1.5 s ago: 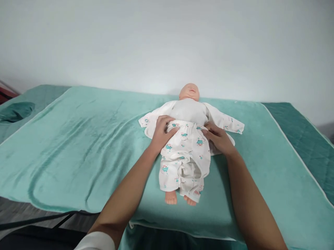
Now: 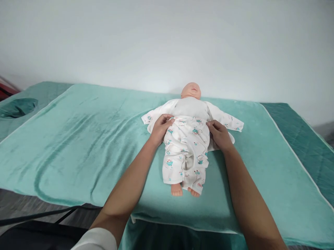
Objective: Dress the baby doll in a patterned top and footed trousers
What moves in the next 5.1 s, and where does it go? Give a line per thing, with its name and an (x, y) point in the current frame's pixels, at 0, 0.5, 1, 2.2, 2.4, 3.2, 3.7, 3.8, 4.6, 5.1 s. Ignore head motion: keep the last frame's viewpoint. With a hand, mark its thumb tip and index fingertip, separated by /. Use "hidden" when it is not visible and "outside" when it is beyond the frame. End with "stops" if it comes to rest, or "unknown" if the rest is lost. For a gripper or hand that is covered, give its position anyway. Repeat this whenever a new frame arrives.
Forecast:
left hand: (174, 119)/(173, 118) (173, 122)/(173, 121) (176, 123)/(170, 129) (177, 122)/(172, 120) (177, 122)/(173, 122) (175, 120)/(176, 120) (177, 121)/(172, 122) (177, 122)/(174, 121) (177, 124)/(173, 125) (176, 107)/(173, 110)
right hand: (207, 123)/(209, 130) (205, 135)/(204, 136) (208, 128)/(211, 131) (201, 128)/(205, 122) (203, 128)/(207, 124) (205, 126)/(207, 125) (204, 129)/(210, 128) (204, 129)/(210, 127) (205, 130)/(210, 132) (204, 111)/(207, 116)

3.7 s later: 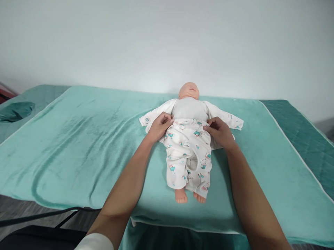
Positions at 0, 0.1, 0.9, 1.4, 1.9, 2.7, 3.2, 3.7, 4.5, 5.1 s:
white patterned baby trousers: (189, 152) (189, 152) (189, 153) (188, 144) (188, 143) (188, 142) (189, 139) (188, 139) (189, 136) (188, 136)
left hand: (175, 121)/(171, 122) (175, 121)/(172, 121) (176, 124)/(172, 125) (174, 107)/(171, 110) (176, 104)/(174, 107) (177, 100)/(174, 103) (176, 101)/(178, 100) (175, 114)/(177, 104) (175, 117)/(178, 116) (176, 121)/(180, 120)
right hand: (203, 128)/(209, 127) (203, 128)/(209, 126) (204, 129)/(210, 131) (202, 110)/(206, 115) (201, 108)/(205, 112) (200, 104)/(200, 107) (199, 102)/(198, 102) (202, 113)/(197, 108) (201, 119)/(199, 120) (199, 124)/(197, 124)

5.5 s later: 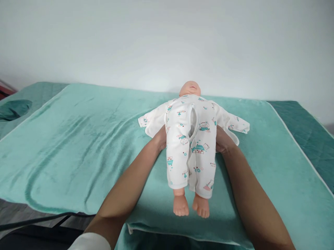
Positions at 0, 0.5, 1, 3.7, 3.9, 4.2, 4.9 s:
white patterned baby trousers: (191, 140) (192, 140) (193, 140) (193, 148) (193, 147) (193, 147) (191, 144)
left hand: (180, 125)/(183, 124) (181, 125)/(186, 123) (179, 126)/(186, 125) (176, 121)/(182, 121) (178, 120)/(182, 121) (176, 118)/(179, 119) (170, 114)/(175, 116)

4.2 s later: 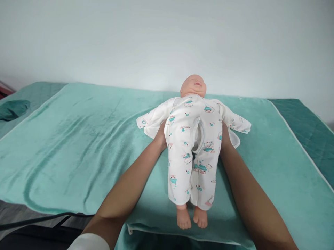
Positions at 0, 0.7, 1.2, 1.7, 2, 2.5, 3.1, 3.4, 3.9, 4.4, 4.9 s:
white patterned baby trousers: (193, 147) (191, 144) (192, 144) (192, 151) (192, 158) (187, 162) (189, 162) (190, 159) (190, 161) (190, 162) (192, 154)
white patterned baby top: (224, 117) (221, 124) stops
left hand: (176, 118)/(180, 119) (169, 113)/(175, 116) (176, 118)/(177, 117) (169, 133)/(170, 129) (171, 137)/(170, 140) (169, 135)/(167, 143) (171, 138)/(173, 138) (165, 138)/(170, 137) (164, 136)/(168, 133) (165, 136)/(168, 129) (174, 142)/(176, 140)
right hand: (209, 120)/(206, 116) (211, 119)/(206, 120) (211, 118)/(205, 116) (205, 199)/(201, 184) (191, 196)/(186, 196) (184, 204)/(179, 209) (188, 221)/(182, 224) (208, 205)/(205, 195) (211, 220)/(205, 221) (211, 226)/(208, 229) (210, 155)/(205, 146)

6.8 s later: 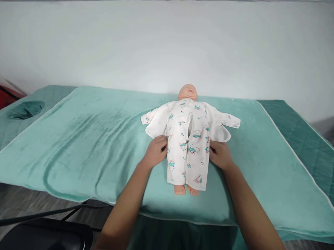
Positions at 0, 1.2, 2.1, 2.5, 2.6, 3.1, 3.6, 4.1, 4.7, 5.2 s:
white patterned baby trousers: (188, 144) (186, 156) stops
white patterned baby top: (214, 124) (200, 125) (188, 126) stops
left hand: (169, 145)/(169, 151) (150, 122)/(149, 128) (185, 99)/(185, 99) (187, 98)/(187, 102) (186, 99)/(186, 102) (188, 91)/(187, 94) (187, 95)/(187, 97) (187, 100)/(189, 99) (186, 100)/(186, 103) (186, 99)/(185, 105)
right hand: (207, 147)/(205, 151) (204, 115)/(204, 120) (191, 97)/(192, 102) (189, 101)/(191, 105) (189, 102)/(191, 105) (191, 97)/(190, 99) (188, 100)/(188, 99) (190, 101)/(188, 101) (191, 104)/(190, 102) (188, 107)/(188, 103)

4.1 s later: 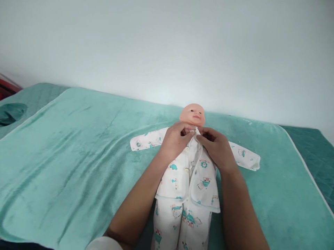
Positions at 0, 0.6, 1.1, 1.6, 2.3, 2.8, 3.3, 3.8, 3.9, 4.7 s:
left hand: (192, 133)/(195, 132) (191, 132)/(191, 136) (191, 132)/(190, 140) (189, 136)/(190, 140) (188, 136)/(196, 133) (184, 141)/(194, 138) (189, 154)/(188, 155) (191, 153)/(188, 155) (195, 156)/(192, 160) (196, 158)/(192, 158)
right hand: (197, 136)/(194, 132) (197, 140)/(196, 134) (193, 144)/(194, 135) (193, 145)/(194, 136) (197, 147)/(193, 139) (191, 155)/(194, 140) (195, 162)/(197, 162) (198, 158)/(200, 160) (197, 160)/(199, 158) (192, 169)/(195, 157)

